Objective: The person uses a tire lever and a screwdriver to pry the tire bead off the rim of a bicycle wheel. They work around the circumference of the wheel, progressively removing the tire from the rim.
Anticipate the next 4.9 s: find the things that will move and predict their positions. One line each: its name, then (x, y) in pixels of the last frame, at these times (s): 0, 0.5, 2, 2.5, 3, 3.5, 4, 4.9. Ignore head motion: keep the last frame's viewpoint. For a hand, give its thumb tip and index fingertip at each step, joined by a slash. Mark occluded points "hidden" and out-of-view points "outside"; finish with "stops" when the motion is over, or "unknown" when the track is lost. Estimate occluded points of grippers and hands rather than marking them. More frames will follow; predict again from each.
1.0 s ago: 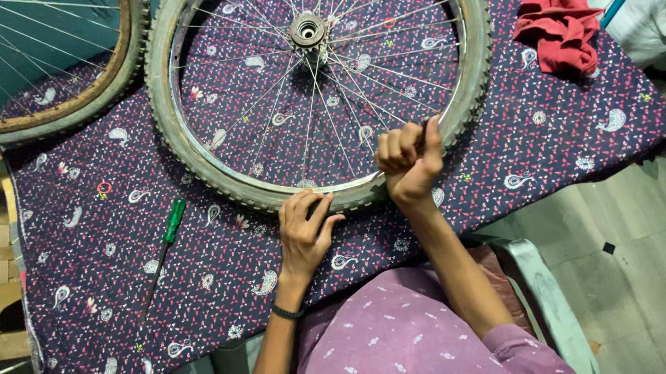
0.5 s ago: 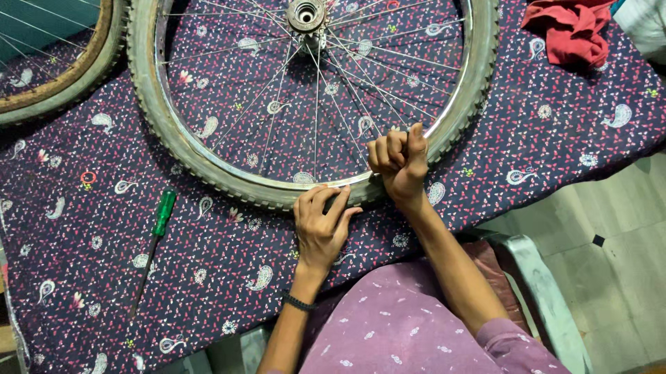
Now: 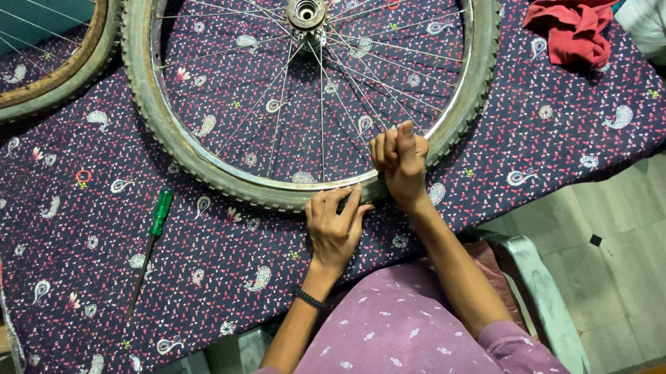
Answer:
metal tire lever: (396, 149) (382, 154) (388, 194) (371, 197) (398, 161) (388, 129) (370, 156) (363, 163)
bicycle wheel with silver rim and knobby tire: (309, 29) (311, 30) (297, 35) (304, 42) (303, 49) (301, 55) (300, 48) (303, 27)
left hand: (368, 206)/(359, 185) (369, 208)/(361, 186) (332, 217)/(323, 196) (335, 215)/(326, 195) stops
right hand: (413, 123)/(399, 161) (393, 127)/(394, 163) (394, 207)/(393, 197) (367, 228)/(371, 210) (392, 154)/(385, 176) (378, 121)/(378, 149) (350, 111)/(359, 139) (387, 100)/(379, 135)

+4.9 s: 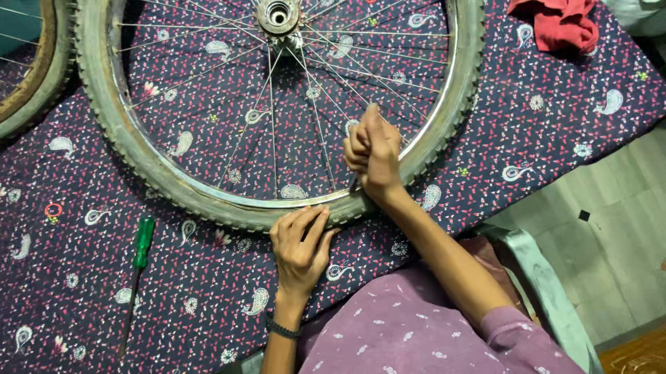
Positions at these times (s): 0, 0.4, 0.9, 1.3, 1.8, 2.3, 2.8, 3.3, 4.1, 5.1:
metal tire lever: (358, 175) (343, 175) (347, 182) (345, 194) (342, 211) (373, 178) (384, 195) (336, 169) (353, 183) (354, 165)
bicycle wheel with silver rim and knobby tire: (281, 33) (275, 22) (290, 35) (285, 40) (318, 32) (312, 55) (284, 39) (286, 49) (293, 85) (305, 101)
left hand: (334, 230)/(327, 208) (331, 228)/(325, 208) (330, 229)/(332, 209) (315, 231)/(312, 225) (255, 260)/(243, 244) (247, 265)/(221, 247) (305, 200)/(303, 194) (305, 202)/(302, 203) (317, 238)/(290, 215) (332, 238)/(307, 212)
right hand: (379, 107)/(373, 143) (358, 108)/(355, 142) (352, 124)/(350, 160) (327, 247)/(333, 243) (343, 218)/(351, 221) (373, 173)/(363, 200) (373, 189)/(365, 206) (319, 123)/(334, 141) (359, 157)/(358, 173) (342, 164)/(346, 182)

